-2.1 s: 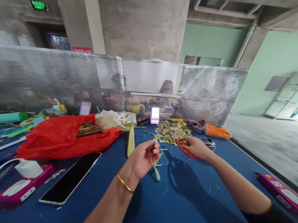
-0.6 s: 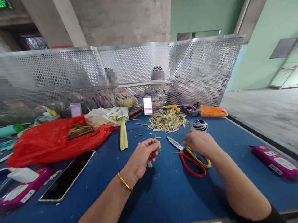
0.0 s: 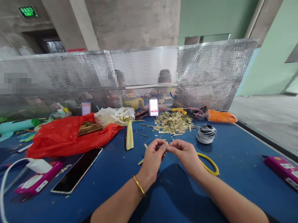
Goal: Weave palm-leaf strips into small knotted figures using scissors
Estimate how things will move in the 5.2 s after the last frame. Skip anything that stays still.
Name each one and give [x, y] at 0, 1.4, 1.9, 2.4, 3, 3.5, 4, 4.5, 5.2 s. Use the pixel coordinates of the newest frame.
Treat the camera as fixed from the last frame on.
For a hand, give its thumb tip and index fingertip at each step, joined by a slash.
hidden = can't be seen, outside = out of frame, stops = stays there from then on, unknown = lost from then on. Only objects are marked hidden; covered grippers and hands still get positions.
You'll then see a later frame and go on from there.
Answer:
knotted palm-leaf figure: [166, 147] [161, 151] [170, 149] [166, 149] [167, 151] [165, 148] [166, 152] [168, 154] [168, 149]
left hand: [169, 143]/[167, 146] [162, 150]/[161, 151] [173, 146]/[172, 151] [167, 147]/[168, 148] [168, 149]/[171, 151] [166, 146]/[167, 149] [168, 152]/[169, 158] [169, 157]/[170, 162] [172, 152]/[170, 149]
right hand: [166, 147]/[169, 150] [168, 146]/[172, 151] [171, 143]/[174, 147] [171, 147]/[171, 151] [169, 150]/[171, 153] [172, 148]/[168, 147] [168, 151]/[170, 155] [167, 154]/[166, 152] [167, 145]/[172, 151]

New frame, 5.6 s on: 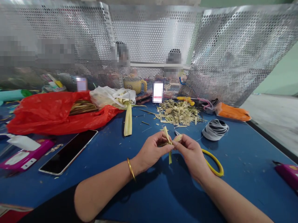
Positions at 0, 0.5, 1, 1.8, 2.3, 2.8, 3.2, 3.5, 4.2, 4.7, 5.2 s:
knotted palm-leaf figure: [170, 144] [171, 145] [168, 146] [168, 149] [165, 149] [169, 145] [165, 146] [167, 148] [165, 143] stops
left hand: [176, 147]/[173, 143] [174, 146]/[172, 143] [172, 146]/[169, 144] [173, 147]/[172, 148] [171, 147]/[169, 147] [172, 150]/[171, 151] [171, 147]/[169, 148] [174, 147]/[172, 149] [169, 145]/[168, 149] [167, 143]/[167, 146] [170, 142]/[172, 143]
right hand: [172, 140]/[175, 146] [172, 143]/[174, 145] [173, 146]/[171, 139] [176, 144]/[175, 148] [174, 148]/[167, 148] [172, 146]/[174, 151] [175, 145]/[167, 147] [175, 143]/[174, 150] [189, 133]/[190, 138] [199, 151]/[196, 153] [185, 144]/[188, 148]

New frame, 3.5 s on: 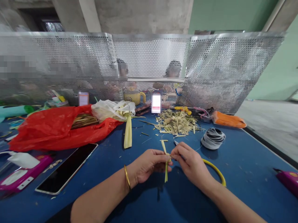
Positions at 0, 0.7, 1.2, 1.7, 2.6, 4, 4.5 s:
knotted palm-leaf figure: [167, 159] [164, 153] [163, 154] [165, 154] [166, 157] [174, 169] [163, 152]
left hand: [173, 158]/[172, 159] [169, 156]/[168, 160] [167, 154]/[167, 157] [170, 153]/[172, 153] [171, 157]/[169, 160] [176, 175]/[175, 178] [169, 154]/[168, 155]
right hand: [175, 153]/[173, 160] [187, 143]/[188, 148] [199, 160]/[196, 163] [184, 154]/[188, 158] [181, 159]/[182, 163] [176, 160]/[177, 166] [170, 160]/[174, 166]

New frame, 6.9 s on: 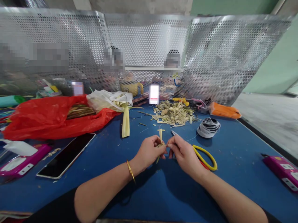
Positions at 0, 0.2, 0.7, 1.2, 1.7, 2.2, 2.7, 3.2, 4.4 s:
knotted palm-leaf figure: [162, 144] [163, 145] [166, 146] [163, 144] [163, 144] [163, 144] [164, 146] [164, 146] [164, 155]
left hand: [166, 148]/[164, 146] [166, 152]/[164, 151] [172, 147]/[170, 148] [168, 143]/[166, 143] [168, 143]/[166, 142] [168, 143]/[166, 143] [170, 145]/[167, 145] [167, 142]/[165, 144] [165, 150]/[168, 152]
right hand: [170, 144]/[169, 149] [170, 146]/[170, 150] [169, 145]/[172, 150] [168, 141]/[171, 146] [169, 141]/[172, 142] [169, 142]/[169, 145] [167, 144]/[168, 148] [168, 144]/[169, 146] [165, 146]/[168, 150]

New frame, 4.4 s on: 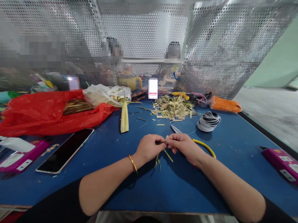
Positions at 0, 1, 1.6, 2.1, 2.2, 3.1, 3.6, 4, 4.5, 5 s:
knotted palm-leaf figure: [163, 149] [162, 150] [164, 151] [165, 154] [165, 155] stops
left hand: [165, 144]/[167, 146] [165, 143]/[165, 146] [166, 143]/[165, 146] [167, 143]/[166, 145] [166, 144]/[166, 144] [168, 148]/[167, 149] [168, 148]/[168, 149] [168, 148]/[168, 149] [168, 150]/[167, 151] [168, 147]/[166, 148]
right hand: [165, 141]/[168, 144] [169, 140]/[166, 144] [170, 141]/[167, 145] [170, 143]/[168, 147] [170, 143]/[168, 146] [169, 141]/[169, 145] [173, 149]/[172, 151] [170, 147]/[169, 145] [169, 146]/[168, 142] [179, 138]/[173, 138]

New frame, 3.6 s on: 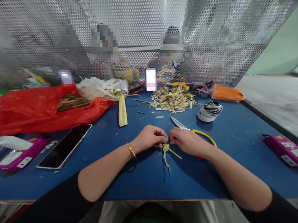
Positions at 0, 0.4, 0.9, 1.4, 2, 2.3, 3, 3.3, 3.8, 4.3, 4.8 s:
knotted palm-leaf figure: [166, 148] [166, 148] [166, 149] [166, 148] [166, 149] [166, 149] [167, 148] [166, 148] [166, 145] [166, 142] [163, 142]
left hand: [168, 140]/[168, 141] [168, 140]/[168, 140] [168, 142]/[167, 142] [168, 139]/[167, 140] [169, 138]/[167, 139] [168, 138]/[166, 139] [167, 140]/[166, 139] [166, 140]/[165, 140] [164, 137]/[165, 139] [164, 135]/[165, 137] [165, 132]/[167, 134]
right hand: [173, 140]/[173, 143] [171, 139]/[170, 136] [169, 138]/[168, 134] [179, 130]/[174, 129] [170, 138]/[168, 140] [170, 139]/[169, 141] [171, 137]/[167, 135] [171, 139]/[162, 134] [170, 138]/[164, 134] [168, 136]/[161, 134] [165, 135]/[163, 136]

